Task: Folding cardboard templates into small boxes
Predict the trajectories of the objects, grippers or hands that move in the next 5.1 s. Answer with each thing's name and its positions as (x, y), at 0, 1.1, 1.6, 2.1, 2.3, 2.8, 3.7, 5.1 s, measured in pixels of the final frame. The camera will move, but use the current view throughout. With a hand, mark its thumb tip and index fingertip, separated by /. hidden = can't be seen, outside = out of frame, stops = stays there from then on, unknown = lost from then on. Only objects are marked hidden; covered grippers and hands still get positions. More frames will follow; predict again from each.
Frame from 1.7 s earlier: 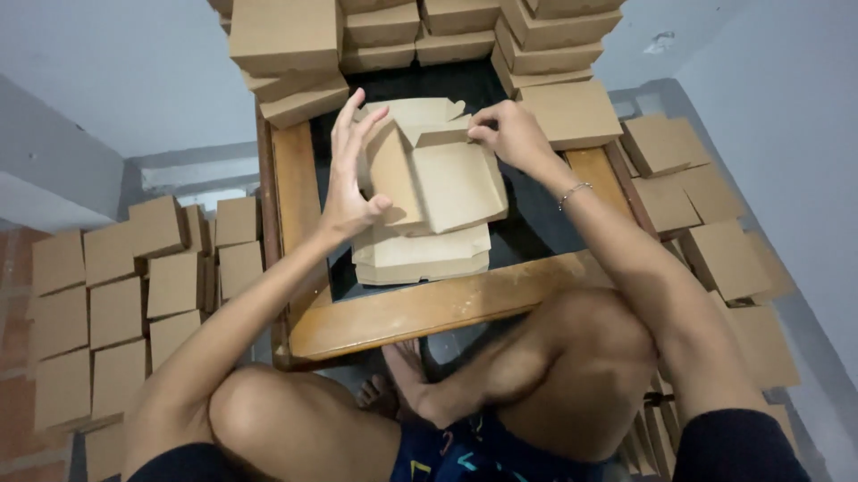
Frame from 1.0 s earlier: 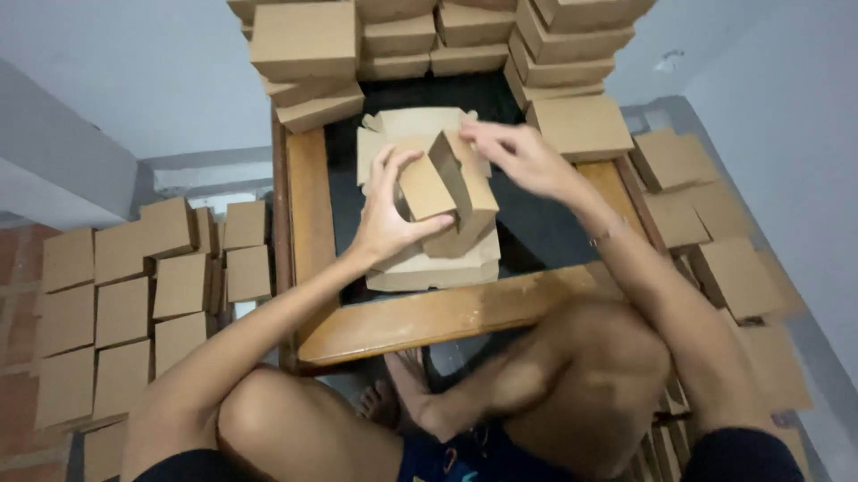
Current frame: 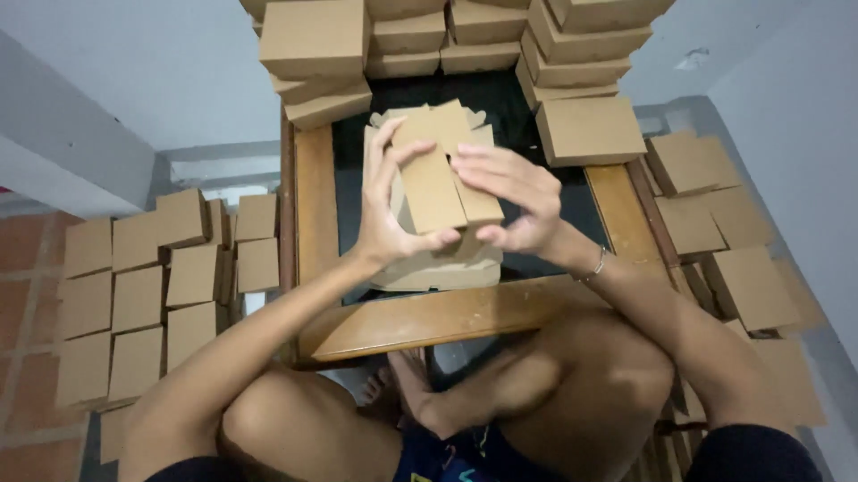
small brown cardboard box: (448, 174) (453, 189) (448, 189) (451, 186) (456, 186) (449, 197) (423, 164) (428, 169)
left hand: (465, 241)/(433, 145) (461, 247)/(445, 162) (452, 234)/(436, 158) (459, 242)/(458, 181) (452, 233)/(451, 176) (408, 160)/(415, 137) (382, 161)/(371, 136) (409, 198)/(388, 163)
right hand: (470, 240)/(457, 174) (501, 253)/(447, 156) (461, 257)/(442, 157) (464, 248)/(462, 148) (474, 254)/(471, 145) (452, 264)/(460, 140) (462, 172)/(470, 120) (474, 186)/(463, 144)

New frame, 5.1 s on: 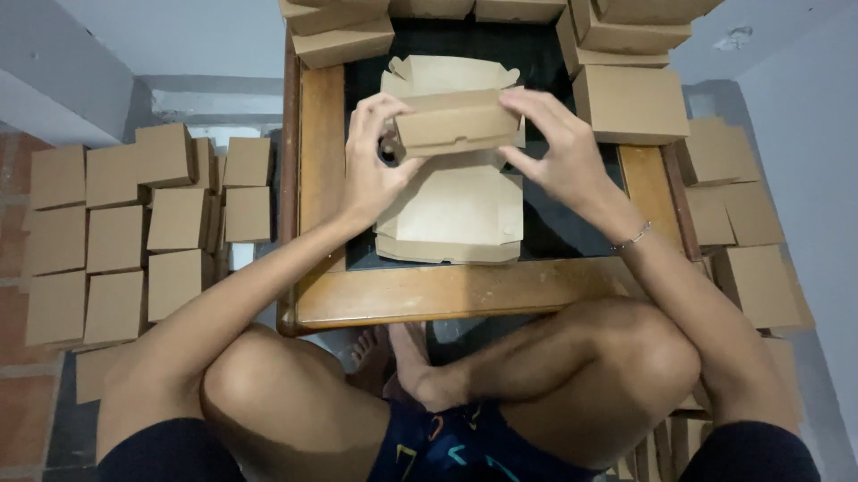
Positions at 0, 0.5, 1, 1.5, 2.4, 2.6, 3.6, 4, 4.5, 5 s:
small brown cardboard box: (456, 123) (457, 155) (465, 142) (624, 97) (643, 94) stops
die-cut cardboard box template: (450, 163) (450, 163) (450, 163) (450, 163) (450, 163) (455, 171) (454, 179) (460, 178) stops
left hand: (431, 154)/(412, 112) (441, 209)/(439, 139) (452, 190)/(447, 126) (584, 147)/(609, 94) (493, 126)/(502, 70) (463, 143)/(456, 88) (456, 130)/(445, 90) (448, 127)/(439, 83) (441, 118)/(432, 76) (414, 95)/(420, 67)
right hand: (505, 148)/(501, 97) (483, 201)/(476, 140) (509, 184)/(502, 148) (676, 142)/(688, 113) (622, 138)/(686, 91) (517, 168)/(524, 124) (476, 151)/(482, 141) (469, 126)/(466, 80) (467, 127)/(480, 77) (476, 129)/(487, 74)

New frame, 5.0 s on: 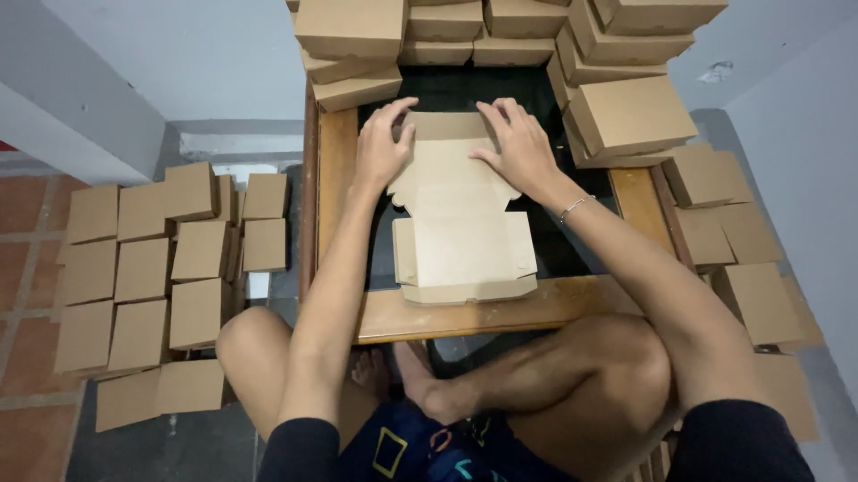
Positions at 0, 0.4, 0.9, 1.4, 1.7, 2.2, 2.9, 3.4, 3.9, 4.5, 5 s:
left hand: (412, 128)/(417, 103) (406, 124)/(412, 98) (392, 114)/(402, 104) (405, 138)/(410, 119) (398, 136)/(411, 120) (401, 134)/(414, 124) stops
right hand: (472, 158)/(481, 107) (501, 133)/(492, 113) (494, 144)/(489, 144) (427, 187)/(414, 159) (439, 190)/(444, 162) (434, 194)/(459, 170) (420, 196)/(452, 186) (432, 181)/(463, 175) (413, 185)/(433, 178) (436, 183)/(468, 172) (436, 184)/(461, 176)

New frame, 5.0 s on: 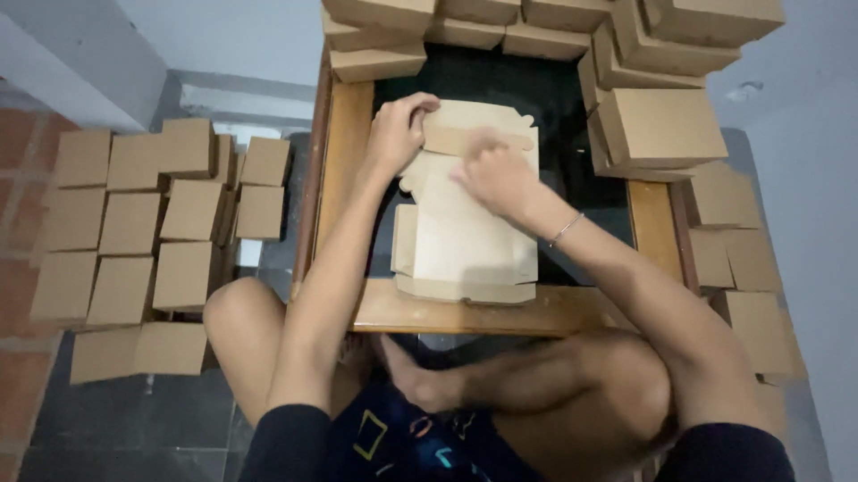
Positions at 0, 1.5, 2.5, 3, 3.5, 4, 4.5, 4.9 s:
die-cut cardboard box template: (468, 210) (481, 219) (480, 216) (487, 193) (477, 197) (472, 195) (471, 191) (475, 183)
left hand: (418, 113)/(442, 107) (430, 120)/(436, 110) (430, 129)/(432, 94) (439, 149)/(432, 108) (420, 108)/(436, 101) (419, 125)/(439, 108) (417, 121)/(432, 108) (416, 119)/(435, 113)
right hand: (452, 174)/(478, 169) (475, 171)/(489, 144) (488, 156)/(482, 136) (506, 134)/(505, 120) (485, 157)/(485, 155) (452, 198)/(447, 161) (458, 202)/(460, 142) (471, 178)/(467, 138)

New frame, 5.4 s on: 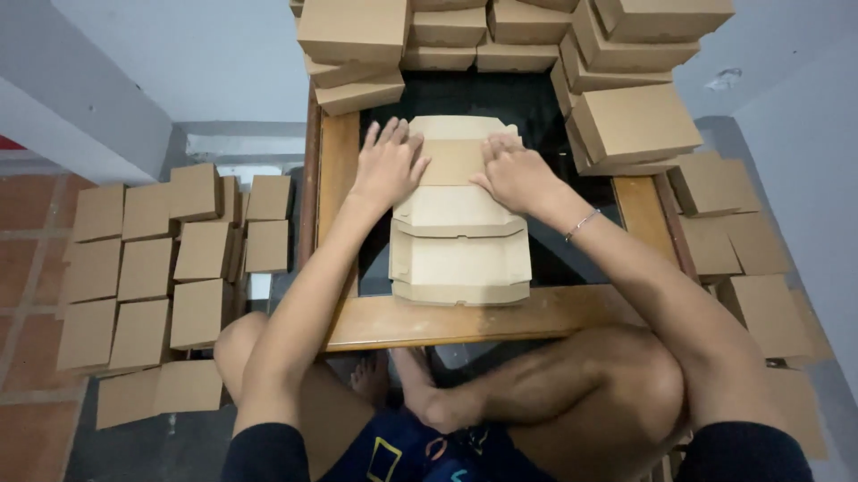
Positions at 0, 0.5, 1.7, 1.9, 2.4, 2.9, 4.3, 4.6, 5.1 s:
left hand: (426, 160)/(420, 138) (419, 163)/(422, 139) (414, 146)/(417, 136) (415, 148)/(419, 140) (429, 164)/(418, 132) (449, 182)/(434, 145) (473, 164)/(485, 134) (480, 172)/(480, 136) (461, 173)/(450, 129)
right hand: (472, 174)/(488, 144) (449, 171)/(473, 184) (463, 168)/(452, 141) (453, 176)/(443, 145) (447, 173)/(439, 143) (454, 181)/(440, 148) (451, 214)/(455, 207) stops

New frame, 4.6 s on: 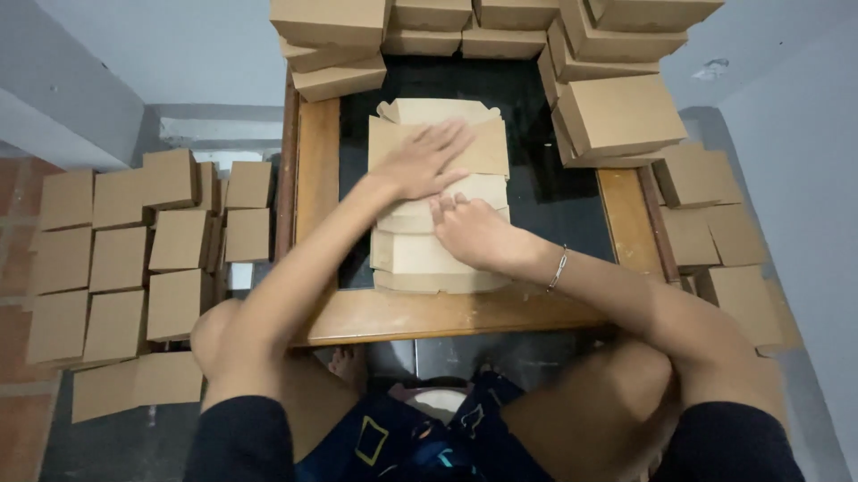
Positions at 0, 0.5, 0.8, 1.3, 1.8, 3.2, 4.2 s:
left hand: (468, 172)/(469, 134) (449, 172)/(439, 127) (466, 187)/(462, 128) (429, 129)/(455, 124) (425, 116)/(446, 118) (453, 201)/(449, 170) (439, 173)/(443, 119)
right hand: (440, 218)/(443, 209) (445, 216)/(446, 207) (431, 249)/(443, 205) (443, 213)/(452, 207) (434, 215)/(428, 180) (452, 202)/(448, 153) (456, 201)/(459, 136)

